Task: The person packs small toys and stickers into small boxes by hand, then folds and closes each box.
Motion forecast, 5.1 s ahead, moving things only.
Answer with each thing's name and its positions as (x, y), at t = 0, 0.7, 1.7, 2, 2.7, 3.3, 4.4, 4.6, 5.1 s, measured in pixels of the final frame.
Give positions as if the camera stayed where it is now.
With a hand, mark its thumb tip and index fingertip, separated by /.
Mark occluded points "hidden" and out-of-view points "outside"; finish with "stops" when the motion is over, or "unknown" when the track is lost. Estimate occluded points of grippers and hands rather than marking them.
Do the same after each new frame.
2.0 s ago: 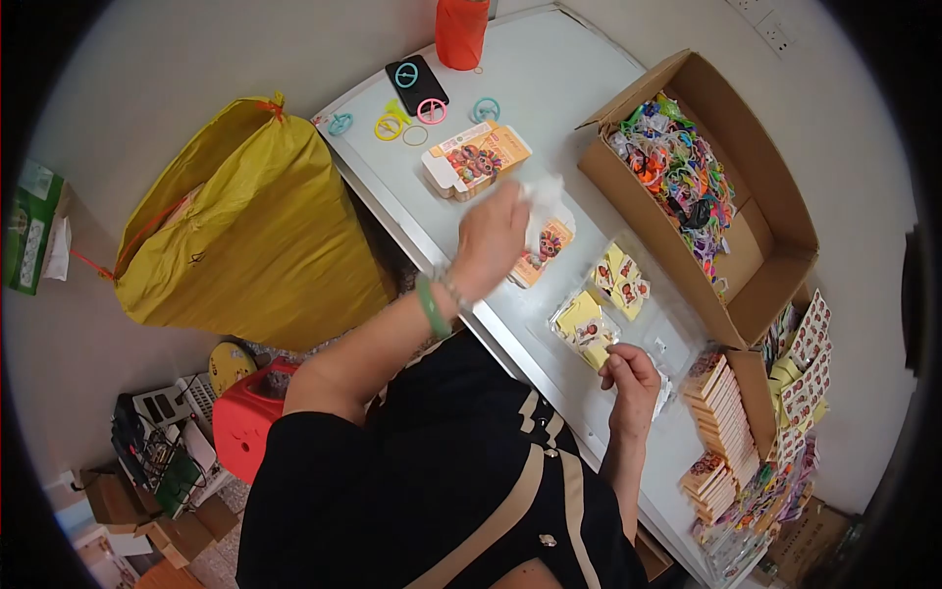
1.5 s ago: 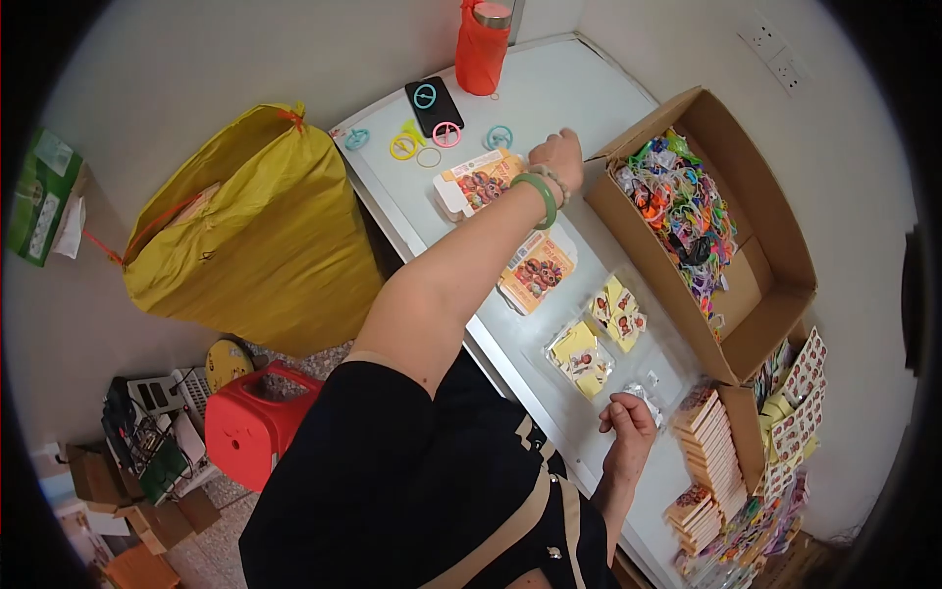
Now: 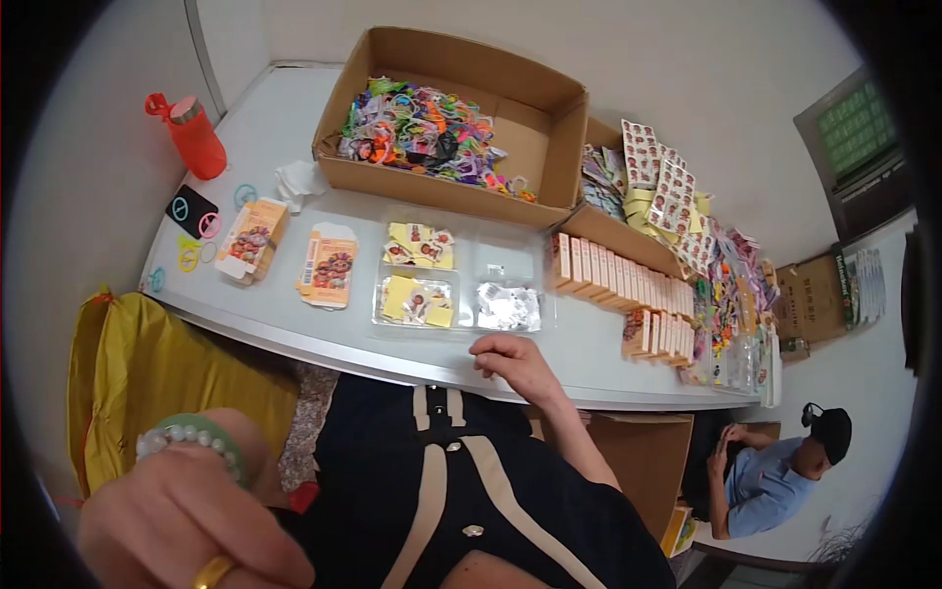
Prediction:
small orange printed box: (330, 267) (330, 267) (330, 267) (330, 267) (330, 267) (334, 259) (413, 294) (422, 314) (466, 320)
right hand: (479, 360)/(473, 355) (590, 280)/(575, 269) (719, 579)/(740, 574) (738, 537)/(769, 521) (612, 492)/(621, 468) (498, 321)/(489, 305) (438, 293)/(431, 300) (443, 310)/(447, 318) (473, 326)/(477, 312)

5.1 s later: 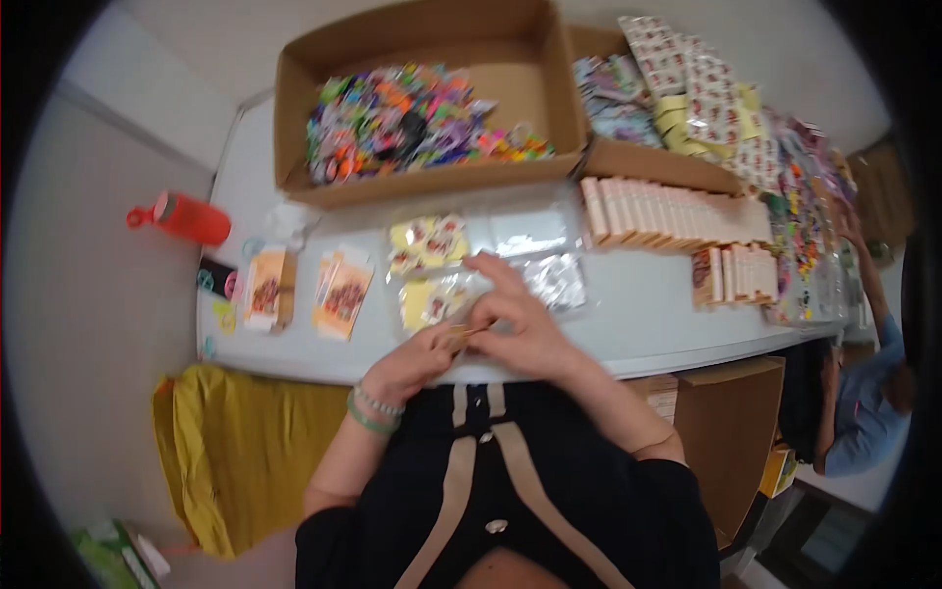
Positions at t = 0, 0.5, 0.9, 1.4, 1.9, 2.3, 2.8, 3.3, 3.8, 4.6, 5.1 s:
small orange printed box: (468, 334) (449, 356) (446, 343) (461, 331) (470, 356) (472, 373) (459, 377) (463, 379) (461, 380) (456, 371) (478, 234)
left hand: (456, 357)/(483, 322) (399, 349)/(490, 340) (416, 314)/(467, 296) (464, 336)/(478, 304) (461, 345)/(469, 322) (465, 368)/(459, 335) (460, 362)/(452, 347) (459, 370)/(448, 329) (457, 369)/(450, 330) (442, 333)/(447, 317) (497, 271)/(509, 216)
right hand: (478, 338)/(477, 324) (486, 359)/(461, 324) (465, 360)/(442, 308) (480, 319)/(473, 302) (493, 339)/(490, 313) (501, 362)/(499, 344) (484, 359)/(480, 348) (473, 350)/(467, 341) (487, 353)/(468, 341) (486, 339)/(463, 326) (552, 218)/(551, 207)

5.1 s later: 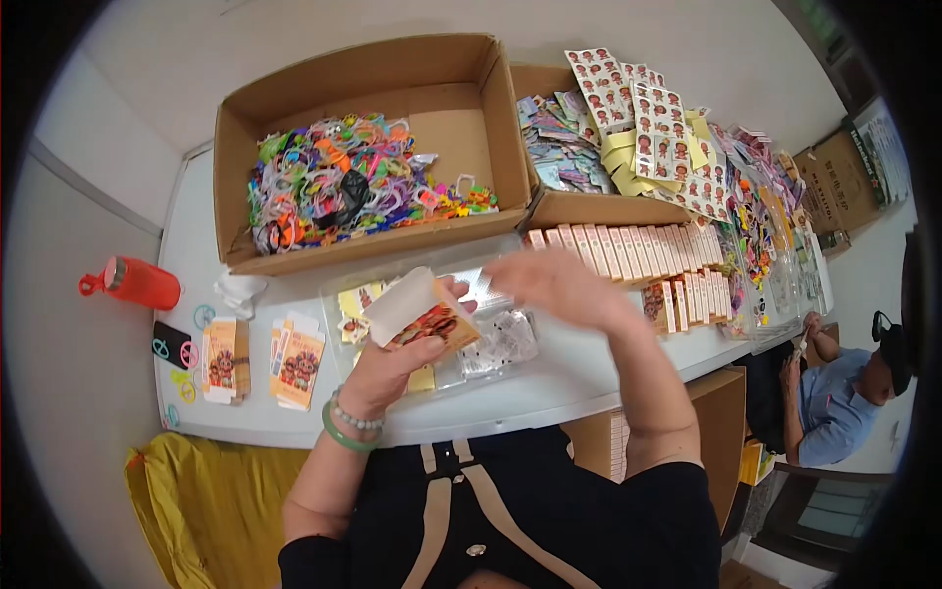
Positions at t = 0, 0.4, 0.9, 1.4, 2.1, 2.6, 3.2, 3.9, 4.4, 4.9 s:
small orange printed box: (427, 318) (418, 318) (414, 332) (404, 349) (433, 400) (374, 397) (434, 401) (428, 426) (396, 435) (374, 431)
blue and purple picture card: hidden hidden (553, 158) (582, 151) (413, 403) (372, 395) (435, 397) (430, 424) (395, 434) (371, 425)
small cartoon sticker: hidden hidden hidden hidden hidden hidden hidden hidden (376, 366) (384, 344)
left hand: (450, 357)/(457, 291) (438, 346)/(438, 295) (432, 364)/(428, 310) (422, 378)/(418, 333) (454, 433)/(458, 395) (393, 415)/(393, 383) (452, 432)/(450, 398) (441, 458)/(444, 416) (408, 467)/(411, 429) (390, 460)/(395, 421)
right hand: (501, 291)/(499, 276) (546, 187)/(546, 172) (572, 166)/(574, 151) (608, 146)/(607, 132) (439, 401)/(417, 393) (494, 345)/(485, 336) (492, 336)/(485, 333) (449, 406)/(437, 396) (384, 364)/(387, 353) (401, 341)/(398, 340)

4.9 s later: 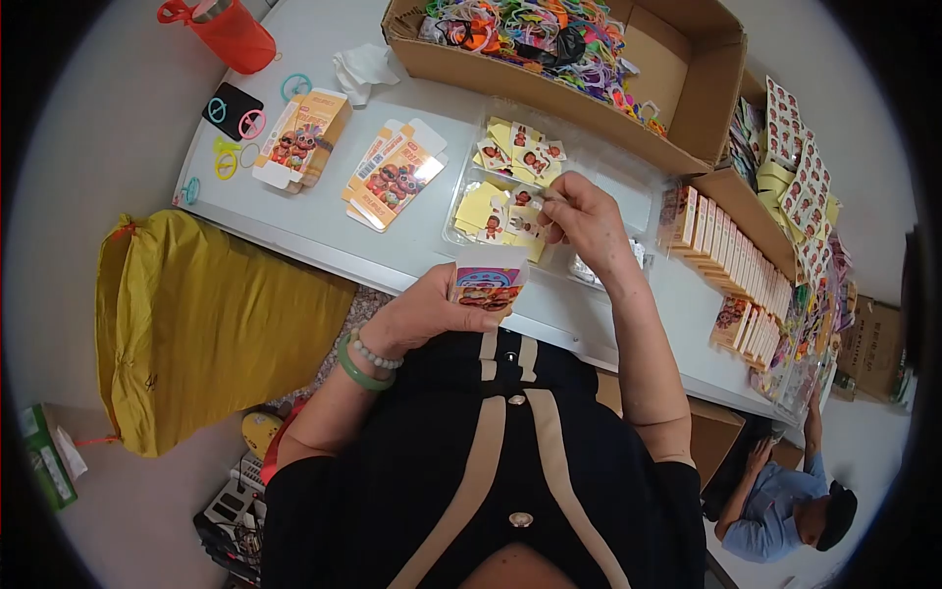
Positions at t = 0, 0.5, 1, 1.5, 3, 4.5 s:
small orange printed box: (487, 286) (522, 283) (555, 215) (554, 197) (574, 340) (538, 336)
blue and purple picture card: (487, 278) (510, 252) (534, 225) (539, 213) hidden (521, 321)
small green plastic toy: hidden hidden (654, 113) (658, 113) (579, 330) hidden
left hand: (498, 328)/(512, 286) (537, 326)/(546, 273) (550, 273)/(556, 220) (551, 256)/(559, 211) (561, 367)/(577, 331) (508, 313)/(513, 307)
right hand: (550, 207)/(543, 205) (564, 291)/(545, 273) (669, 123)/(663, 116) (662, 107)/(659, 101) (583, 339)/(575, 313) (536, 311)/(525, 297)

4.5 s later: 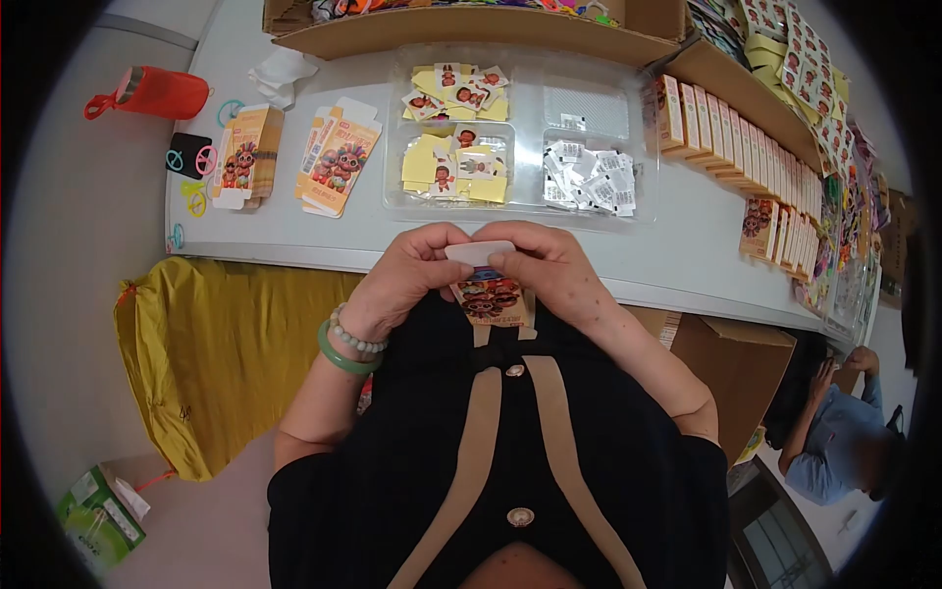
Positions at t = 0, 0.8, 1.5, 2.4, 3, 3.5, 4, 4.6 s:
small orange printed box: (489, 290) (490, 301) (487, 300) (764, 231) stops
small orange printed box: (340, 159) (340, 159) (340, 159) (340, 159) (345, 143) (316, 145) (484, 253) (475, 277)
left hand: (470, 268)/(476, 260) (488, 263)/(500, 267) (474, 273)/(486, 258) (525, 242)/(533, 228) (353, 174)/(314, 142) (347, 184)/(268, 149) (450, 240)/(505, 208) (452, 286)/(527, 246)
right hand: (495, 259)/(481, 246) (510, 269)/(508, 266) (516, 288)/(504, 262) (765, 241)/(788, 225) (680, 198)/(681, 180) (621, 193)/(619, 168) (522, 234)/(515, 216) (540, 301)/(519, 266)

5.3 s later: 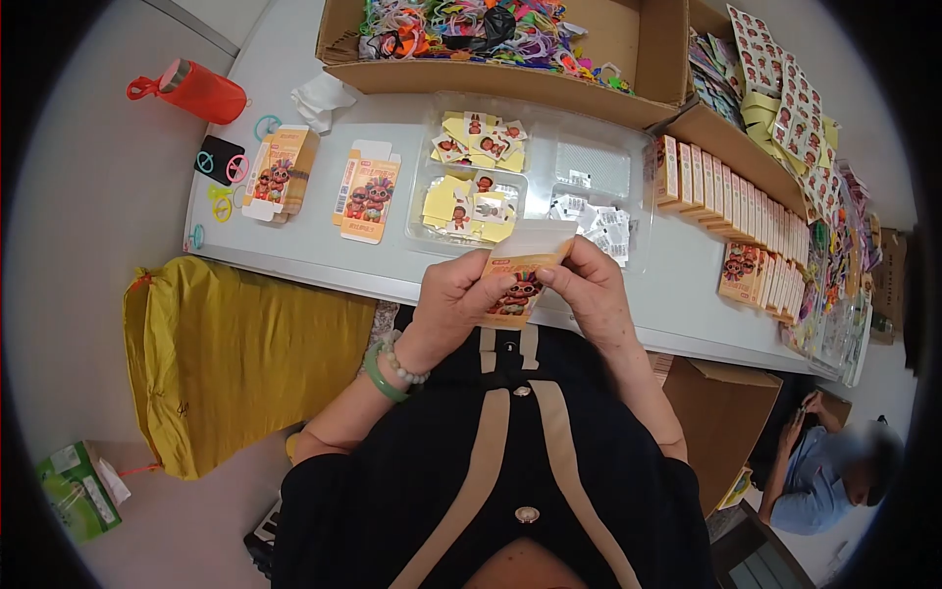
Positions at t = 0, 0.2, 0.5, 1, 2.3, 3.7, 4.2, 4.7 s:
small orange printed box: (518, 284) (526, 277) (517, 289) (523, 310) (517, 315) (534, 184) (521, 185) (521, 188)
left hand: (510, 279)/(513, 262) (506, 268)/(515, 258) (501, 280)/(502, 242) (512, 296)/(515, 267) (507, 299)/(521, 273) (565, 212)/(569, 160) (547, 209)/(547, 167) (540, 217)/(544, 183)
right hand: (539, 273)/(536, 247) (548, 267)/(561, 229) (543, 284)/(547, 254) (548, 299)/(549, 264) (558, 303)/(548, 283) (672, 122)/(669, 120) (688, 97)/(683, 88) (751, 78)/(752, 74)

